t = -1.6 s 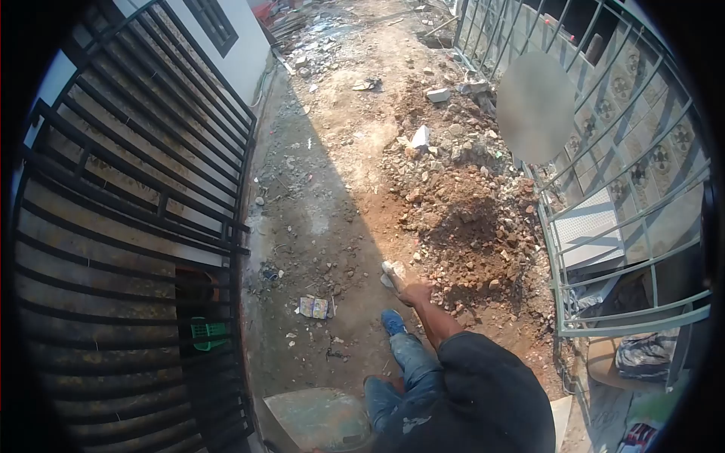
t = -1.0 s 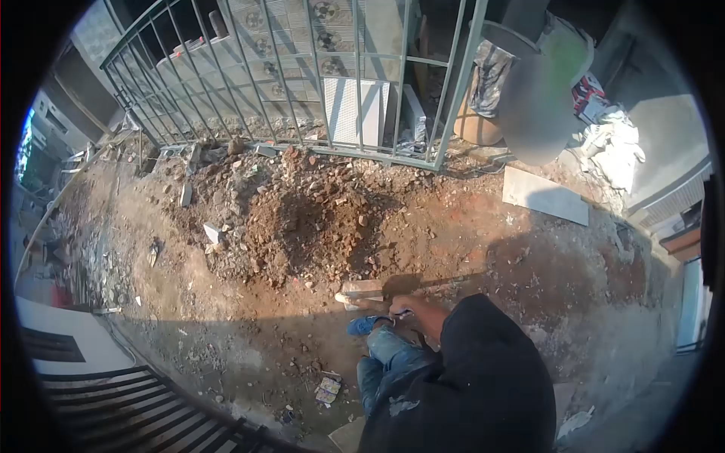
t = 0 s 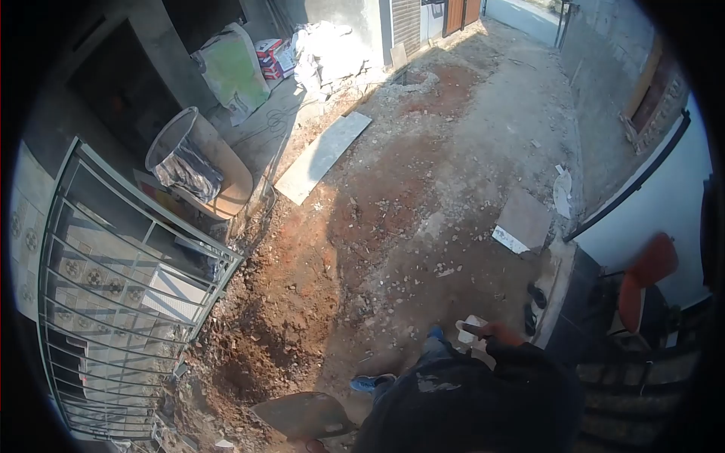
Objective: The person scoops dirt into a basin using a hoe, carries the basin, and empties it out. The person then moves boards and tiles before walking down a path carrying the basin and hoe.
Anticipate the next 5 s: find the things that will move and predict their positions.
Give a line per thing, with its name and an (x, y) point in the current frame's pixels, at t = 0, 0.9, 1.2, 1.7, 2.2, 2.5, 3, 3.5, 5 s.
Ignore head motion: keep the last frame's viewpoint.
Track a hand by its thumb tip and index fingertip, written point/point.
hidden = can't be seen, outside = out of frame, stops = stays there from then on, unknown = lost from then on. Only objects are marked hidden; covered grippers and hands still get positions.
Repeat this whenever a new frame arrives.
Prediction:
shallow brown scoop basin: (301, 416) (381, 204) (397, 127) (447, 87) (468, 69) (478, 60) (497, 48) (508, 40) (524, 27)
hoe with wooden handle: (471, 331) (512, 237) (506, 190) (516, 119) (527, 93) (530, 78) (534, 66) (542, 57) (548, 41)
left hand: (300, 433)/(296, 438) (370, 193)/(364, 195) (393, 127)/(385, 125) (436, 80)/(430, 78) (463, 65)/(459, 65) (473, 57)/(469, 56) (493, 44)/(489, 44) (505, 38)/(503, 37) (522, 24)/(520, 25)
right hand: (486, 338)/(484, 335) (522, 247)/(527, 247) (511, 196)/(516, 198) (523, 126)/(528, 126) (531, 95)/(534, 97) (534, 79)/(536, 80) (539, 67)/(540, 68) (543, 57)/(545, 57) (549, 40)/(549, 40)

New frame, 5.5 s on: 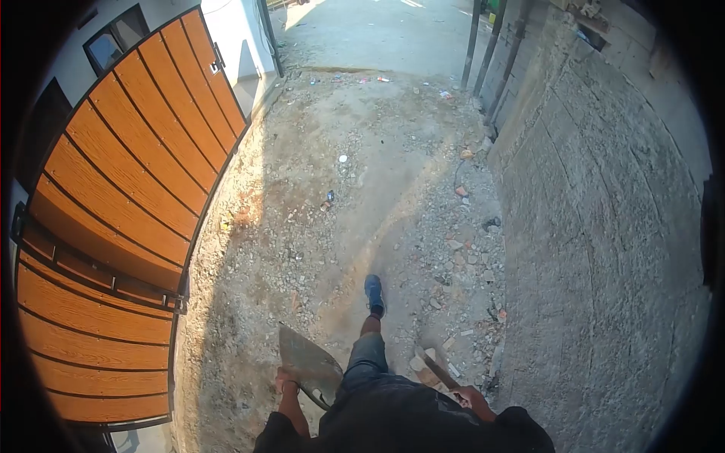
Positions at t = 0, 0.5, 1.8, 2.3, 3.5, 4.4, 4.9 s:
shallow brown scoop basin: (310, 362) (314, 280) (358, 122) (360, 92) (339, 53) (320, 38) (310, 33)
hoe with wooden handle: (436, 370) (454, 228) (436, 70) (416, 44) (372, 12) (339, 5) (325, 2)
left hand: (292, 369)/(286, 368) (311, 211)/(305, 214) (365, 59)/(360, 60) (366, 41)/(362, 41) (341, 16)/(338, 17) (319, 8)/(318, 9) (305, 6)/(305, 7)
right hand: (450, 389)/(457, 394) (463, 243)/(469, 248) (439, 70)/(442, 70) (423, 43)/(425, 43) (377, 10)/(379, 10) (344, 1)/(346, 0) (329, 0)/(331, 0)

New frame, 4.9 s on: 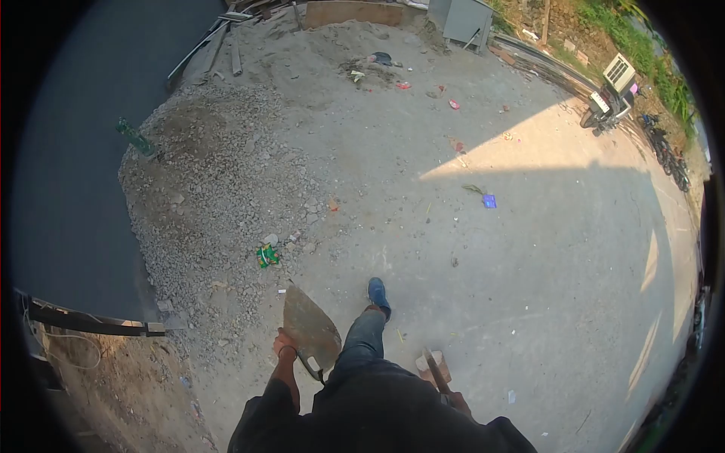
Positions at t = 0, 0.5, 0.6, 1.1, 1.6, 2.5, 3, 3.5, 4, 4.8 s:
shallow brown scoop basin: (312, 330) (324, 293) (323, 275) (313, 192) (312, 131) (327, 99) stops
hoe with wooden handle: (435, 371) (457, 276) (456, 258) (430, 161) (415, 93) (374, 66) (360, 68) (364, 62) (372, 54) (338, 66)
left hand: (289, 333)/(285, 333) (307, 234)/(300, 234) (309, 213)/(303, 213) (309, 109)/(303, 111) (313, 53)/(310, 54) (368, 40)/(366, 49) (373, 41)/(370, 45) (356, 51)/(349, 53) (331, 64)/(327, 69) (379, 58)/(377, 63)
right hand: (442, 392)/(448, 397) (467, 255)/(473, 257) (464, 229)/(471, 232) (439, 114)/(445, 115) (417, 51)/(421, 51) (374, 30)/(378, 29) (358, 33)/(361, 31) (360, 26)/(363, 24) (361, 23)/(365, 22) (334, 27)/(336, 27)

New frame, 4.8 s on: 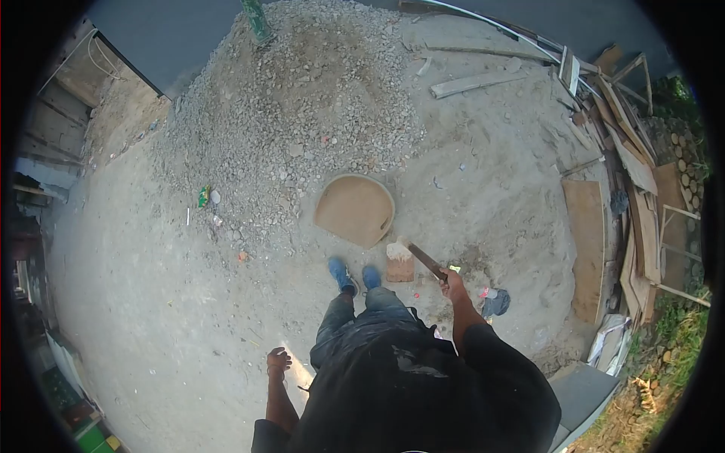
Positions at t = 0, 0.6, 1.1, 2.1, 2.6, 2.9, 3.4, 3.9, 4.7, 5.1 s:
hoe with wooden handle: (417, 260) (402, 240) (402, 240) hidden hidden hidden hidden hidden hidden hidden
left hand: (286, 354)/(284, 347) (314, 379)/(311, 374) (291, 378)/(289, 374) (136, 299)/(137, 299) (94, 245)/(95, 245) (78, 204)/(79, 204) (95, 177)/(96, 180) (77, 123)/(78, 124) (98, 83)/(98, 83) (105, 49)/(106, 50)
right hand: (441, 268)/(442, 273) (422, 244)/(420, 256) (309, 281)/(316, 284) (146, 225)/(152, 224) (123, 188)/(126, 190) (104, 162)/(106, 165) (94, 111)/(96, 111) (108, 103)/(111, 102) (113, 53)/(114, 52) (123, 50)/(124, 50)

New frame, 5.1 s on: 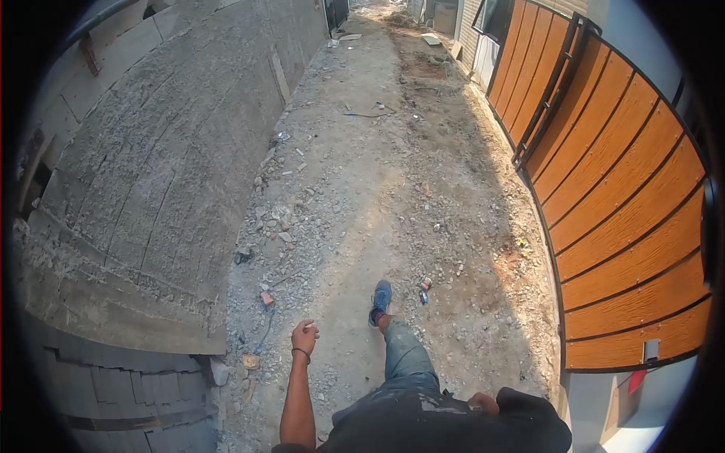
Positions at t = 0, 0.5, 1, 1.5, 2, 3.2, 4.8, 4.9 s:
left hand: (317, 328)/(315, 322) (303, 207)/(304, 208) (308, 123)/(308, 126) (332, 71)/(332, 73) (335, 50)/(335, 52) (350, 23)/(350, 25) (367, 8)/(367, 8) (366, 8)/(366, 9)
right hand: (464, 402)/(468, 404) (394, 136)/(394, 137) (394, 132)/(396, 138) (377, 55)/(379, 57) (380, 55)/(383, 58) (382, 22)/(383, 23) (386, 11)/(387, 13) (384, 5)/(385, 6)

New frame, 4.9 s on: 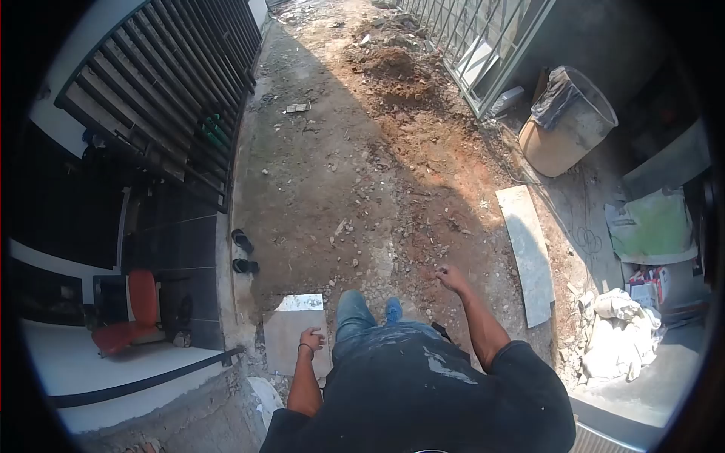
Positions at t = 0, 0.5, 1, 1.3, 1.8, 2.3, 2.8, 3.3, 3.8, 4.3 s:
left hand: (321, 337)/(320, 328) (280, 188)/(284, 190) (291, 71)/(291, 73) (285, 72)/(285, 74) (290, 14)/(290, 15) (300, 4)/(301, 5) outside outside outside outside
right hand: (437, 274)/(439, 272) (378, 170)/(383, 173) (366, 73)/(370, 76) (337, 5)/(338, 7) (346, 20)/(348, 22) outside outside outside outside outside

